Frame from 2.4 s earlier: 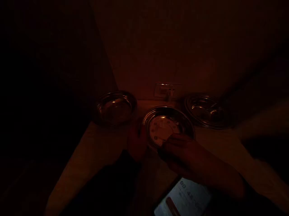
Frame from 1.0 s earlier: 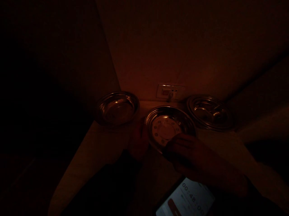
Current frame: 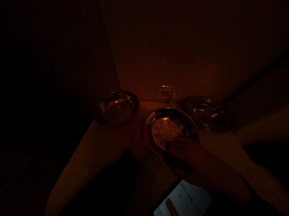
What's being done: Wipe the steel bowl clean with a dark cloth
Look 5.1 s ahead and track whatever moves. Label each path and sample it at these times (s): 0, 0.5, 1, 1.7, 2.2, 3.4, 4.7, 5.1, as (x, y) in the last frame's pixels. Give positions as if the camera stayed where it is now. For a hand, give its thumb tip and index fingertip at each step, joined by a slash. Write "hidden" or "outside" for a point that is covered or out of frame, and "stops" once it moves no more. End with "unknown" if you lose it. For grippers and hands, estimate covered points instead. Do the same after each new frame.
steel bowl with embossed base: (171, 133) (172, 132) (175, 131) (176, 131) (176, 131) (173, 130) (175, 130) (176, 131)
small dark cloth: (168, 152) (163, 148) (162, 142) (163, 141) stops
left hand: (146, 123)/(147, 118) (146, 122)/(148, 118) (146, 124)/(148, 118) (148, 125)/(150, 118) (148, 125)/(150, 118) (146, 122)/(150, 118) (147, 123)/(151, 121) (148, 123)/(152, 122)
right hand: (173, 163)/(170, 164) (165, 162)/(162, 160) (164, 159)/(160, 155) (163, 158)/(159, 154) (163, 158)/(158, 153) (168, 160)/(162, 155) stops

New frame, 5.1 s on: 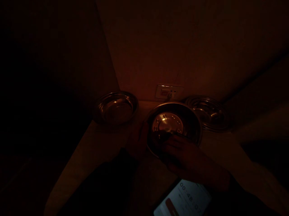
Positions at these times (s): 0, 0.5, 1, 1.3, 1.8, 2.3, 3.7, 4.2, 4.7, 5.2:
steel bowl with embossed base: (174, 130) (173, 131) (173, 130) (172, 130) (174, 133) (172, 132) (165, 128) stops
left hand: (146, 123)/(150, 122) (145, 124)/(148, 122) (143, 124)/(147, 124) (144, 123)/(149, 126) (145, 124)/(149, 127) (144, 124)/(149, 129) (138, 121)/(145, 124) stops
right hand: (166, 159)/(162, 156) (170, 160)/(164, 158) (163, 156)/(156, 154) (164, 159)/(158, 157) (162, 158)/(158, 159) (164, 156)/(157, 154) (170, 155)/(161, 147) (168, 156)/(157, 143) (167, 158)/(159, 152) (158, 158)/(150, 151)

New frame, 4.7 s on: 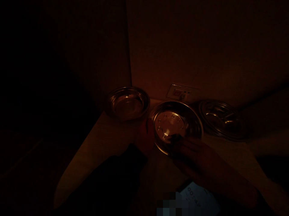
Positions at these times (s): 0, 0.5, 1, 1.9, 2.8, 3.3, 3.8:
steel bowl with embossed base: (176, 128) (178, 129) (180, 127) (182, 129) (182, 130) (185, 129) (187, 129)
small dark cloth: (175, 142) (169, 141) (169, 140) (174, 141) (176, 142) (180, 141) (183, 141)
left hand: (150, 118)/(155, 122) (150, 118)/(155, 121) (151, 120)/(155, 123) (153, 120)/(156, 124) (153, 120)/(157, 125) (156, 120)/(158, 121) (157, 122)/(156, 120)
right hand: (178, 159)/(170, 152) (169, 158)/(160, 150) (168, 158)/(161, 150) (172, 161)/(166, 154) (171, 162)/(165, 153) (179, 159)/(175, 155) (180, 159)/(177, 155)

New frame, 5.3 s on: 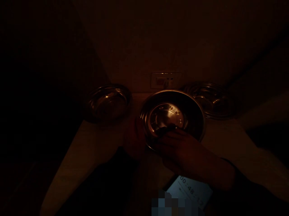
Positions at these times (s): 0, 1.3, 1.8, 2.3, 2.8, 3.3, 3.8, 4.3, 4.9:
steel bowl with embossed base: (173, 121) (174, 123) (176, 124) (177, 123) (172, 121) (167, 118) (165, 119) (167, 120) (163, 118)
small dark cloth: (165, 133) (165, 133) (172, 134) (164, 134) (167, 136) (163, 131) (162, 133) (160, 134) (160, 134)
left hand: (139, 118)/(143, 124) (140, 119)/(144, 126) (141, 118)/(145, 124) (142, 118)/(147, 124) (138, 115)/(144, 122) (137, 116)/(141, 112) (133, 115)/(136, 111) (135, 116)/(138, 110) (132, 114)/(137, 112)
right hand: (161, 156)/(154, 151) (159, 156)/(152, 150) (170, 156)/(165, 154) (160, 154)/(154, 149) (166, 155)/(161, 155) (163, 148)/(155, 141) (161, 153)/(153, 147) (157, 153)/(149, 148) (158, 151)/(147, 145)

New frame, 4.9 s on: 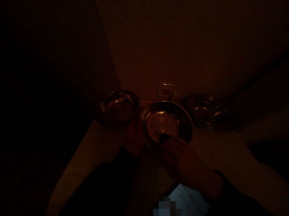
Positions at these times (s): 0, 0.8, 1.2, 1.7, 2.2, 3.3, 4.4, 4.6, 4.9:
small dark cloth: (163, 140) (167, 142) (170, 142) (165, 144) (165, 144) (166, 145) (167, 142) (167, 142) (170, 142)
right hand: (161, 155)/(151, 149) (169, 157)/(161, 152) (175, 157)/(168, 156) (165, 159)/(160, 156) (163, 159)/(159, 158) (166, 161)/(160, 158) (170, 157)/(160, 151) (173, 159)/(162, 155) (174, 158)/(164, 156)

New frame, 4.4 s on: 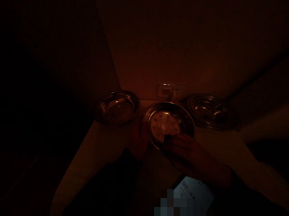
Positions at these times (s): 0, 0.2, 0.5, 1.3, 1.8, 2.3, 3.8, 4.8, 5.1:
steel bowl with embossed base: (169, 127) (169, 127) (168, 128) (166, 130) (167, 132) (168, 132) (169, 130) (167, 132) (167, 132)
small dark cloth: (167, 141) (167, 141) (170, 141) (164, 145) (169, 146) (166, 145) (165, 143) (166, 148) (168, 148)
right hand: (170, 155)/(160, 150) (173, 158)/(162, 154) (174, 157)/(164, 155) (168, 161)/(158, 157) (175, 161)/(165, 161) (168, 163)/(158, 158) (167, 157)/(157, 150) (170, 163)/(156, 159) (171, 162)/(158, 161)

